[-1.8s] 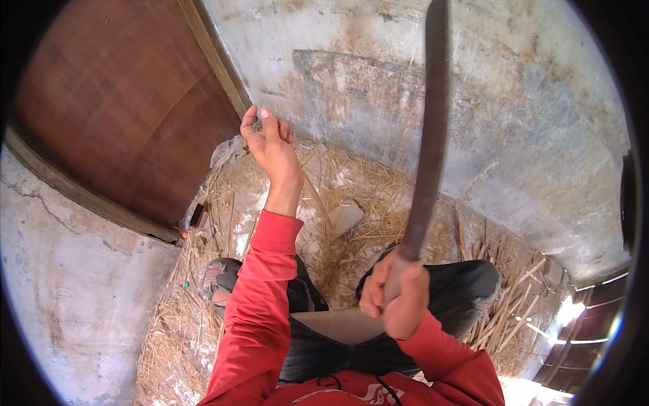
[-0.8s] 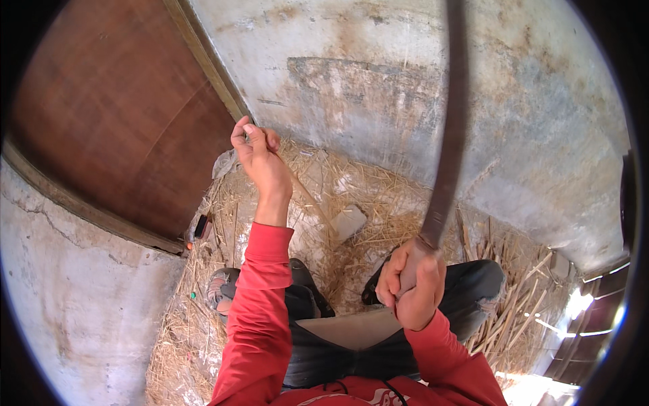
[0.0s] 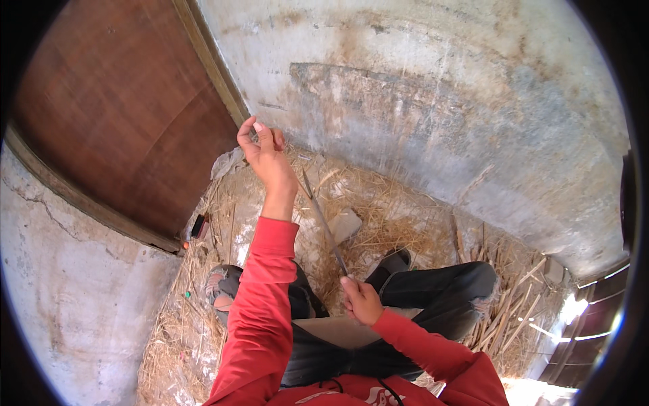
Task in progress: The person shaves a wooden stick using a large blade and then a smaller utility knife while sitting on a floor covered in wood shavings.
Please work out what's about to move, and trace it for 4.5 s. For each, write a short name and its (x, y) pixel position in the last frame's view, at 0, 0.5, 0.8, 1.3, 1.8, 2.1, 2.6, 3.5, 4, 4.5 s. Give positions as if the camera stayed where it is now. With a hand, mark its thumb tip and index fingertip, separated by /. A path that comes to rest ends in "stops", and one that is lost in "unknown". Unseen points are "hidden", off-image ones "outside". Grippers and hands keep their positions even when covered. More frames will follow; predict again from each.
large dark machete: (328, 235) (326, 230) (353, 268) (373, 204) (386, 189) (382, 212) (357, 248) (325, 233) (368, 213) (377, 202)
long wooden stick: (298, 183) (302, 181) (281, 175) (299, 182) (300, 183) (295, 181) (289, 181) (300, 186) (296, 187) (302, 191)
left hand: (258, 124)/(260, 118) (266, 122)/(268, 115) (252, 130)/(270, 126) (262, 122)/(276, 126) (265, 121)/(281, 129) (261, 122)/(277, 131) (254, 123)/(270, 132) (262, 123)/(278, 134) (250, 126)/(267, 137) (259, 126)/(274, 134)
right hand: (346, 275)/(348, 294) (344, 268)/(341, 283) (357, 284)/(353, 301) (367, 264)/(353, 284) (369, 259)/(358, 276) (390, 254)/(373, 276) (365, 268)/(355, 289) (349, 261)/(344, 284) (357, 267)/(348, 286) (355, 266)/(349, 282)

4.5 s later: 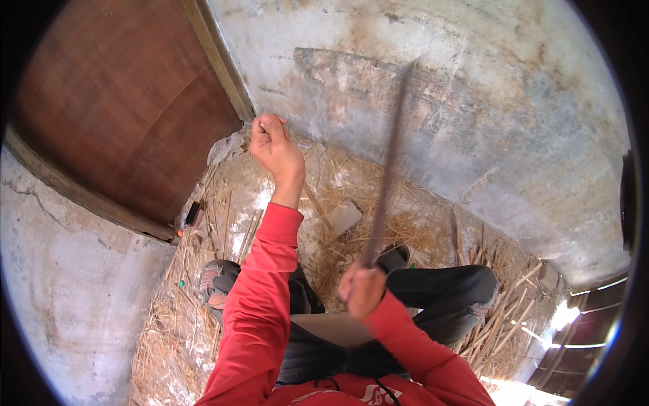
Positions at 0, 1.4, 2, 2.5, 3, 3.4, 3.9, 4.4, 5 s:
large dark machete: (383, 201) (326, 251) (324, 250) (339, 257) (347, 253) (335, 248) (355, 233) (344, 246) (342, 256)
long wooden stick: (305, 187) (285, 189) (277, 187) (274, 185) (282, 178) (286, 184) stops
left hand: (260, 115)/(277, 125) (231, 130)/(248, 137) (218, 131)/(238, 139) (212, 133)/(232, 139) (243, 128)/(262, 128) (228, 131)/(252, 145) (214, 133)/(241, 149) (219, 135)/(247, 151) (219, 138)/(240, 149)
right hand: (357, 267)/(349, 283) (331, 270)/(333, 286) (329, 274)/(326, 281) (343, 273)/(344, 292) (350, 270)/(348, 289) (340, 265)/(338, 284) (352, 253)/(346, 271) (342, 262)/(339, 279) (343, 271)/(343, 289)

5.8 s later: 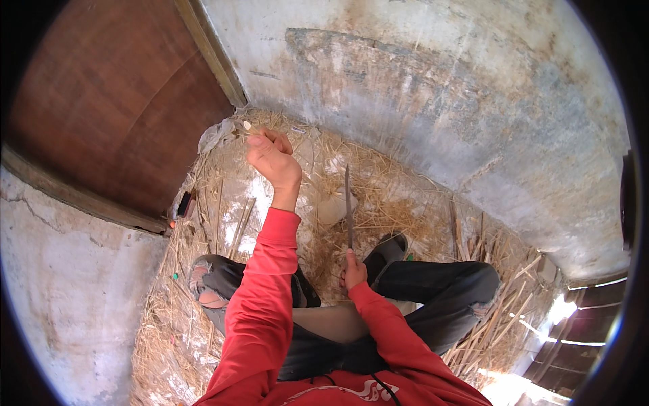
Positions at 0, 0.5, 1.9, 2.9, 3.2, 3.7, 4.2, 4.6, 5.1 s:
large dark machete: (350, 223) (339, 235) (343, 234) (336, 238) (337, 233) (339, 236) stops
long wooden stick: (287, 167) (289, 163) (283, 163) (286, 162) (296, 157) (298, 156) (296, 158) (282, 163) (283, 166)
left hand: (246, 136)/(274, 150) (246, 123)/(276, 138) (230, 119)/(257, 133) (244, 117)/(269, 134) (263, 111)/(280, 130) (276, 108)/(288, 125) (263, 109)/(278, 126) (236, 120)/(256, 133) (237, 121)/(257, 135)
right hand: (351, 250)/(347, 268) (345, 246)/(342, 266) (346, 251)/(342, 267) (339, 256)/(335, 275) (343, 250)/(337, 268) (351, 248)/(345, 263) (346, 253)/(341, 270) (345, 250)/(345, 268) (347, 247)/(344, 265)

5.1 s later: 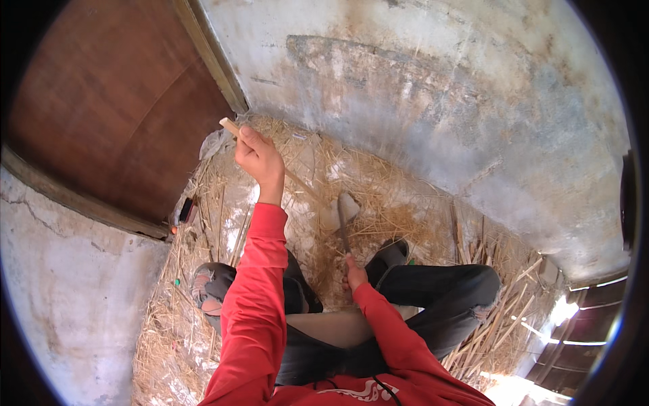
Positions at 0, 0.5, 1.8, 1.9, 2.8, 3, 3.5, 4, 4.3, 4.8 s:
large dark machete: (345, 239) (347, 230) (332, 239) (328, 240) (344, 237) (349, 236) (341, 240) (342, 239) (340, 239) (356, 207)
long wooden stick: (285, 171) (284, 168) (277, 175) (275, 174) (272, 170) (290, 165) (293, 171) (296, 166) (298, 166) (287, 166)
left hand: (239, 126)/(259, 140) (242, 122)/(260, 136) (225, 130)/(242, 138) (222, 130)/(240, 139) (225, 141)/(245, 143) (258, 128)/(266, 132) (275, 125)/(273, 130) (280, 124)/(279, 129) (283, 124)/(283, 129) (264, 126)/(274, 135)
right hand: (348, 250)/(347, 269) (349, 249)/(344, 268) (334, 257)/(336, 275) (333, 258)/(334, 275) (349, 254)/(350, 274) (352, 253)/(352, 273) (345, 256)/(344, 276) (346, 257)/(344, 277) (344, 257)/(343, 277) (356, 239)/(348, 259)

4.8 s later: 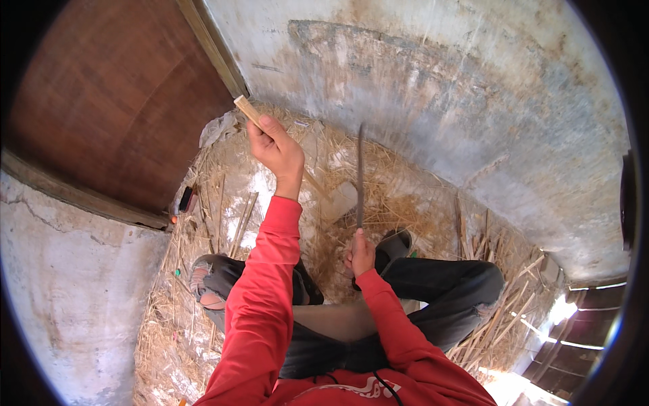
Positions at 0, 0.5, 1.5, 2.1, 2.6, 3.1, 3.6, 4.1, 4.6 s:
large dark machete: (360, 200) (365, 199) (342, 235) (350, 222) (341, 238) (345, 238) (342, 235) (346, 234) (352, 227)
long wooden stick: (290, 158) (284, 169) (282, 168) (283, 164) (282, 167) (303, 155) (303, 152) (304, 156) (291, 166)
left hand: (266, 117)/(276, 125) (236, 126)/(251, 134) (242, 122)/(254, 130) (245, 118)/(256, 125) (242, 123)/(257, 122) (282, 111)/(291, 121) (291, 108)/(299, 118) (283, 116)/(293, 124) (264, 119)/(272, 127)
right hand: (359, 233)/(351, 253) (354, 237)/(346, 254) (351, 251)/(347, 269) (351, 247)/(346, 266) (346, 253)/(343, 272) (348, 252)/(347, 273) (354, 245)/(349, 262) stops

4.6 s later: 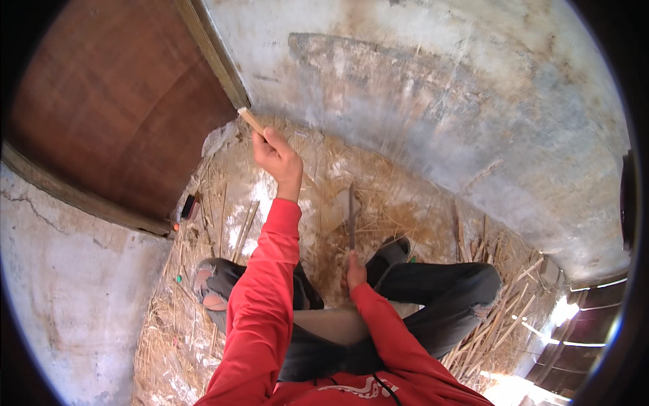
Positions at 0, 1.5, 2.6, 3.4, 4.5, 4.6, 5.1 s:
large dark machete: (352, 230) (353, 227) (357, 228) (355, 229) (357, 208) (363, 225) (345, 243)
long wooden stick: (293, 168) (291, 164) (298, 161) (307, 161) (281, 165) (296, 160) (294, 164)
left hand: (268, 124)/(275, 132) (262, 120)/(271, 131) (269, 122)/(288, 128) (298, 121)/(297, 130) (259, 124)/(263, 131) (264, 120)/(269, 128) (271, 118)/(275, 124)

